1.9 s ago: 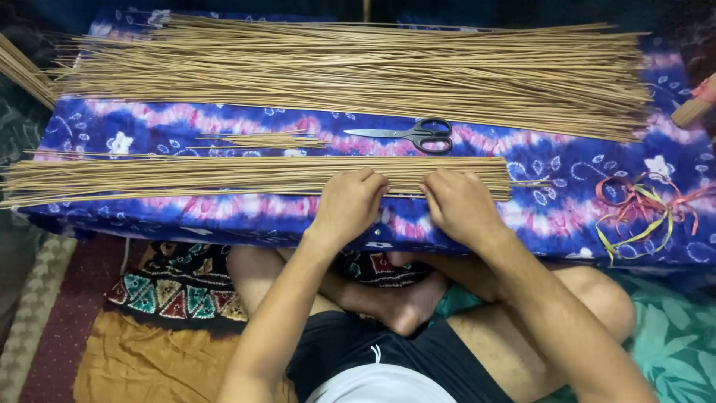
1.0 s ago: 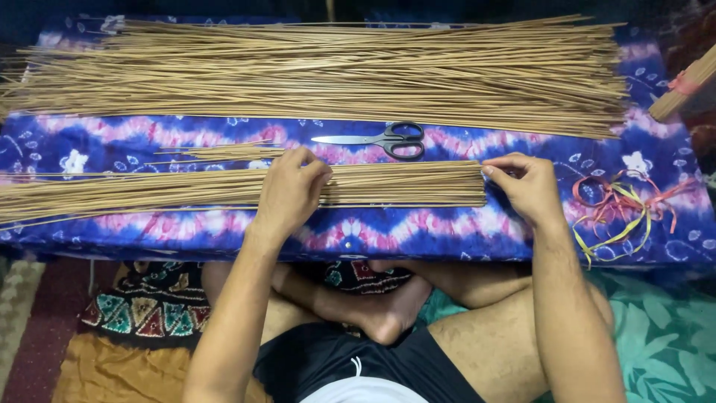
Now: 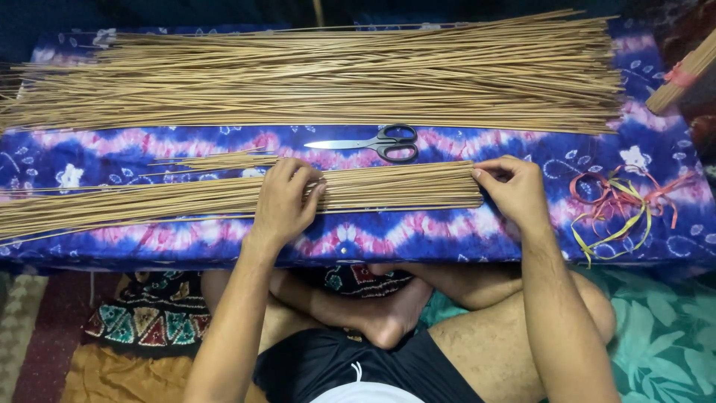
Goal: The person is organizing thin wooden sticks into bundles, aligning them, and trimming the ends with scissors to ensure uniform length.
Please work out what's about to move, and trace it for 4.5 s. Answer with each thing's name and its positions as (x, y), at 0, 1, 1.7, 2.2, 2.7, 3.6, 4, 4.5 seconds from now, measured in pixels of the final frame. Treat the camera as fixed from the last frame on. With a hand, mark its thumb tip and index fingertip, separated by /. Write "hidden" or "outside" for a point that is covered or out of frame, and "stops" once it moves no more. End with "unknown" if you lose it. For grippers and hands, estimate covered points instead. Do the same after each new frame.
thin wooden stick: hidden hidden hidden hidden hidden (314, 130) (249, 176) (221, 181)
left hand: (324, 185)/(319, 180) (325, 192)/(320, 176) (324, 193)/(320, 177) (320, 159)/(317, 145) (325, 96)/(319, 97) (293, 130)/(293, 134) (350, 161)/(356, 168) (326, 174)/(333, 179)
right hand: (474, 178)/(473, 168) (489, 175)/(482, 163) (489, 175)/(482, 162) (415, 132)/(415, 125) (383, 102)/(385, 96) (446, 116)/(449, 111) (387, 166)/(385, 158) (425, 173)/(426, 167)

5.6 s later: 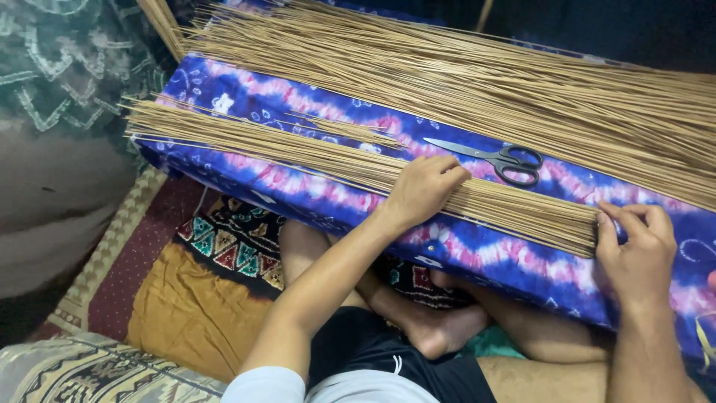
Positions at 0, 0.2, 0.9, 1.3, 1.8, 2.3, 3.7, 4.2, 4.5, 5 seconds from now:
thin wooden stick: (347, 151) (331, 143) (358, 143) (360, 145) hidden hidden hidden hidden hidden hidden
thin wooden stick: hidden hidden hidden hidden hidden hidden hidden (465, 132) (454, 148) (384, 143)
left hand: (461, 179)/(463, 175) (458, 182)/(465, 171) (457, 172)/(464, 175) (456, 176)/(461, 179) (460, 181)/(464, 175) (461, 187)/(466, 173) (460, 104)/(456, 105) (428, 127)/(429, 129) (468, 152)/(466, 155) (422, 155)/(424, 156)
right hand: (604, 218)/(606, 205) (603, 215)/(605, 206) (605, 220)/(600, 207) (602, 222)/(595, 210) (604, 223)/(596, 210) (601, 227)/(602, 203) (521, 135)/(518, 119) (545, 157)/(543, 148) (519, 175)/(518, 168) (569, 201)/(570, 195)

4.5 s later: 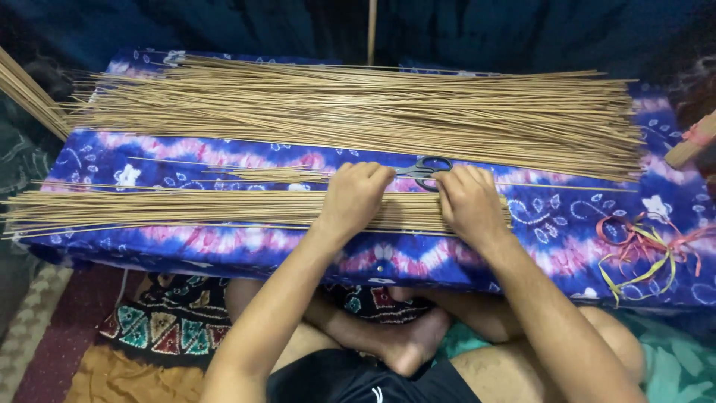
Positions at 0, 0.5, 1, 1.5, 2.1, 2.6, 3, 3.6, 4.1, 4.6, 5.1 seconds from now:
thin wooden stick: (378, 174) (314, 182) (263, 187) (281, 186) (268, 191) (281, 190) (279, 189) hidden hidden hidden hidden
left hand: (390, 175)/(390, 178) (352, 186)/(354, 186) (409, 198)/(406, 199) (391, 193)/(387, 191) (383, 193)/(378, 191) (380, 194)/(381, 192) (378, 194)/(377, 193) (376, 199)/(374, 197) stops
right hand: (438, 185)/(435, 179) (482, 198)/(481, 193) (457, 210)/(454, 203) (497, 201)/(493, 192) (501, 202)/(502, 195) (512, 208)/(504, 194) (509, 210)/(499, 196) (497, 211)/(494, 199) (502, 214)/(501, 190) (511, 213)/(506, 187) (517, 213)/(508, 189)

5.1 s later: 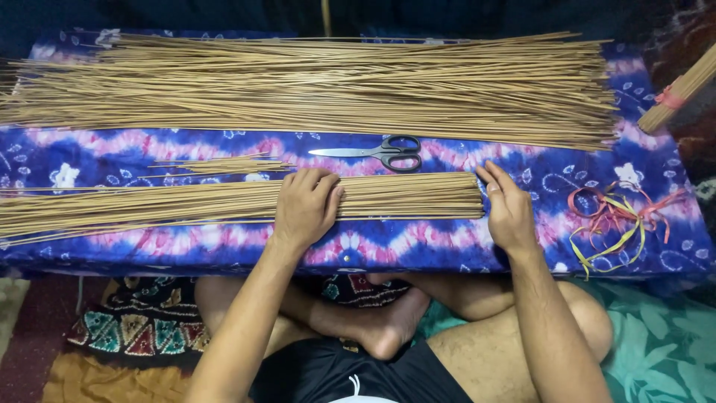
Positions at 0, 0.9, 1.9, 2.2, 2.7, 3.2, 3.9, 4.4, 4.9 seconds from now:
right hand: (492, 189)/(483, 164) (456, 226)/(481, 178) (461, 232)/(480, 178) (461, 230)/(482, 176) (459, 230)/(480, 177) (458, 231)/(482, 179) (459, 237)/(482, 180) (454, 239)/(483, 180) (453, 246)/(483, 185)

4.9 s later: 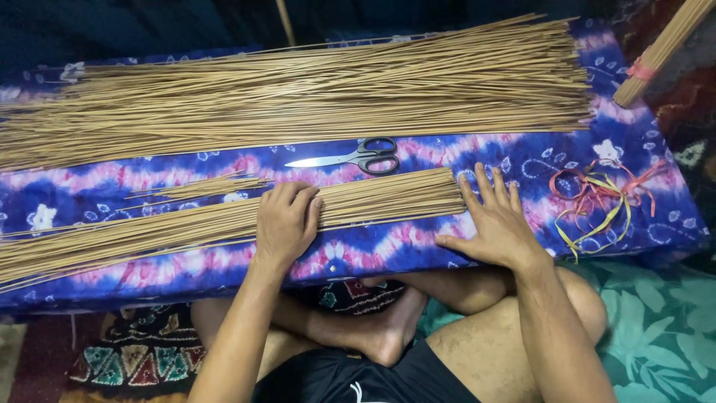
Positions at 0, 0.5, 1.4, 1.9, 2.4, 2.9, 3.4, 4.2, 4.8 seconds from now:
thin wooden stick: hidden hidden hidden hidden hidden hidden (326, 144) (281, 194) (171, 211)
left hand: (321, 198)/(319, 192) (320, 198)/(317, 192) (318, 198)/(316, 192) (320, 198)/(317, 193) (311, 144)/(309, 138) (319, 135)/(313, 134) (311, 138)/(309, 141) (322, 194)/(325, 197) (333, 196)/(336, 201)
right hand: (440, 242)/(463, 178) (444, 242)/(465, 178) (445, 245)/(465, 181) (453, 236)/(477, 173) (396, 157)/(391, 138) (383, 144)/(380, 131) (392, 147)/(384, 137) (397, 192)/(397, 185) (401, 199)/(398, 191)

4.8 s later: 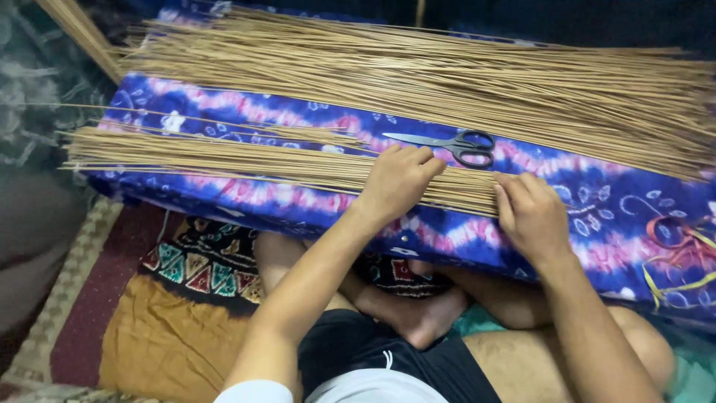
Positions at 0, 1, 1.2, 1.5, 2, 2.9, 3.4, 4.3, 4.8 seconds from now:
thin wooden stick: (291, 138) (306, 140) (303, 135) (304, 140) (308, 144) (307, 142) (309, 142) (336, 147) (336, 148)
left hand: (437, 164)/(438, 169) (405, 157)/(408, 155) (415, 160)/(418, 154) (415, 158)/(414, 159) (408, 173)/(411, 163) (401, 166)/(409, 155) (410, 162)/(420, 153) (433, 162)/(432, 164) (436, 162)/(435, 166)
right hand: (495, 188)/(494, 180) (544, 186)/(540, 175) (548, 192)/(547, 185) (544, 190)/(544, 182) (542, 189)/(544, 182) (542, 187)/(542, 183) (547, 185)/(544, 181) (568, 185)/(583, 169) (577, 187)/(594, 168)

